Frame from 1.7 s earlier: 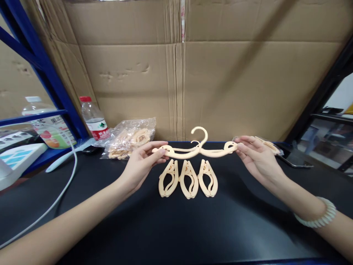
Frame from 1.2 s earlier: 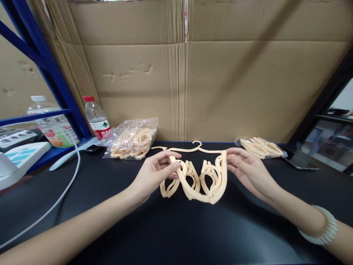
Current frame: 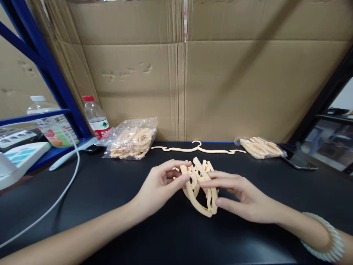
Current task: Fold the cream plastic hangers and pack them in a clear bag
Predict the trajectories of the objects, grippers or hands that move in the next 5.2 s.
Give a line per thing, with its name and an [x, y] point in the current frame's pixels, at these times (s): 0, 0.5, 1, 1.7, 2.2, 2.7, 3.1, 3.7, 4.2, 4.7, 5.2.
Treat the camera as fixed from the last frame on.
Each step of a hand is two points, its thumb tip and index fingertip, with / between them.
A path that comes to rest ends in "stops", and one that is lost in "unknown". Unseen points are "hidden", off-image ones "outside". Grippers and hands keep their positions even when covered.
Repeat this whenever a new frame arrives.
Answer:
cream folding plastic hanger: [200, 188] [206, 196] [232, 177] [224, 179] [229, 178] stops
cream folding plastic hanger: [198, 148] [198, 148] [198, 148] [198, 148] [198, 148] [198, 148] [201, 148] [207, 129] [189, 144] [194, 144] [195, 147]
cream folding plastic hanger: [208, 168] [208, 168] [208, 168] [207, 176] stops
left hand: [192, 177]/[193, 165] [195, 178]/[192, 176] [183, 180]/[190, 173] [192, 214]/[197, 182] [186, 179]/[188, 164] [174, 158]/[174, 155] [170, 156]/[170, 155] [166, 151]/[156, 136] [173, 163]/[179, 151] [175, 161]/[174, 152] [175, 160]/[173, 154]
right hand: [215, 202]/[200, 185] [218, 198]/[201, 179] [224, 166]/[226, 169] [215, 187]/[208, 164] [228, 153]/[222, 147] [227, 154]/[220, 149] [227, 152]/[224, 155] [242, 144]/[236, 144] [230, 155]/[222, 152] [241, 149]/[231, 146] [237, 151]/[227, 146]

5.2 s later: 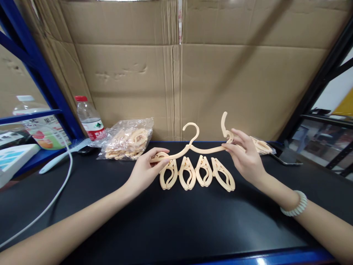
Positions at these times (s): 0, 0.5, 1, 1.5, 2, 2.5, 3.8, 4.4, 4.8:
cream folding plastic hanger: [190, 146] [190, 145] [192, 146] [198, 178] [194, 177] [195, 183] [161, 175] [149, 178] [150, 170]
left hand: [171, 159]/[169, 153] [171, 158]/[168, 152] [168, 153]/[162, 141] [186, 173]/[182, 171] [188, 177]/[185, 173] [190, 178]/[191, 174] [165, 158]/[160, 162] [155, 161]/[153, 161] [177, 193]/[174, 164]
right hand: [230, 149]/[221, 145] [229, 150]/[221, 146] [232, 146]/[230, 139] [216, 166]/[217, 166] [211, 187]/[196, 175] [211, 195]/[194, 180] [218, 184]/[205, 184] [217, 172]/[207, 174] [208, 194]/[198, 171]

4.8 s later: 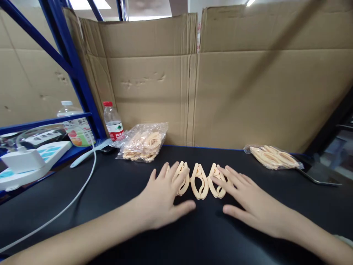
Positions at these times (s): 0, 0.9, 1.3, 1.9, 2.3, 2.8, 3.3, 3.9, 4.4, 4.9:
cream folding plastic hanger: [167, 174] [179, 153] stops
cream folding plastic hanger: [182, 178] [191, 153] stops
cream folding plastic hanger: [199, 181] [204, 154] stops
cream folding plastic hanger: [217, 181] [218, 162] [218, 156] stops
clear plastic bag: [143, 138] [143, 138] [143, 138] [143, 138] [143, 138] [143, 138] [143, 137] [196, 171] [201, 185] [199, 182]
left hand: [191, 201]/[187, 169] [205, 173]/[200, 156] [199, 166]/[200, 153] [199, 165]/[199, 159] [196, 164]/[198, 161] [194, 163]/[197, 162] [156, 147]/[156, 140] [187, 192]/[191, 195] [188, 209]/[201, 197] [187, 194]/[197, 187]

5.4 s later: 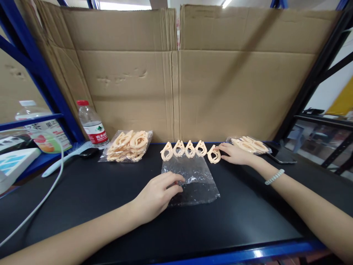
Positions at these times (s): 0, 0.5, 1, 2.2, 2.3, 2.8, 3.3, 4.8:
cream folding plastic hanger: [214, 155] [214, 158] [226, 187] [206, 210] [200, 201] [198, 174] [200, 168] [201, 169]
cream folding plastic hanger: [201, 149] [201, 149] [201, 149] [201, 149] [201, 149] [201, 149] [201, 149] [219, 155]
left hand: [172, 187]/[182, 192] [176, 192]/[189, 192] [176, 191]/[191, 190] [179, 194]/[193, 187] stops
right hand: [224, 155]/[212, 149] [225, 159]/[217, 157] [249, 222]/[230, 199] [230, 261]/[214, 241] [217, 237]/[204, 224] [202, 192]/[198, 191] [208, 188]/[201, 181] [224, 161]/[218, 153]

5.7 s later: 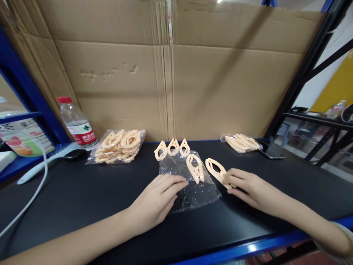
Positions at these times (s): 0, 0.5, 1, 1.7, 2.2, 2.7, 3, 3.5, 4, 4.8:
cream folding plastic hanger: [185, 148] [185, 148] [185, 148] [185, 148] [185, 148] [184, 149] [195, 151] [199, 148] [200, 150] [232, 202]
cream folding plastic hanger: [218, 173] [247, 216] [204, 214] [181, 170] stops
right hand: [231, 190]/[225, 190] outside/[264, 252] [230, 258]/[208, 246] [186, 194]/[183, 190] [191, 187]/[189, 183] [188, 146]/[180, 145] [201, 149]/[195, 149] [208, 146]/[203, 147] [214, 150]/[205, 151] [252, 258]/[233, 230]

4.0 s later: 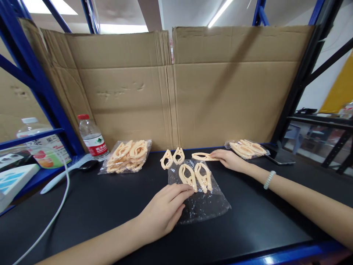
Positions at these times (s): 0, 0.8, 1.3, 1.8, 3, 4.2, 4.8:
cream folding plastic hanger: [179, 156] [179, 156] [179, 156] [179, 156] [179, 156] [185, 156] [225, 175]
cream folding plastic hanger: [205, 157] [239, 209] [244, 220] [206, 215] [199, 174] stops
right hand: [218, 157]/[209, 158] outside/[241, 240] outside outside/[215, 256] unknown

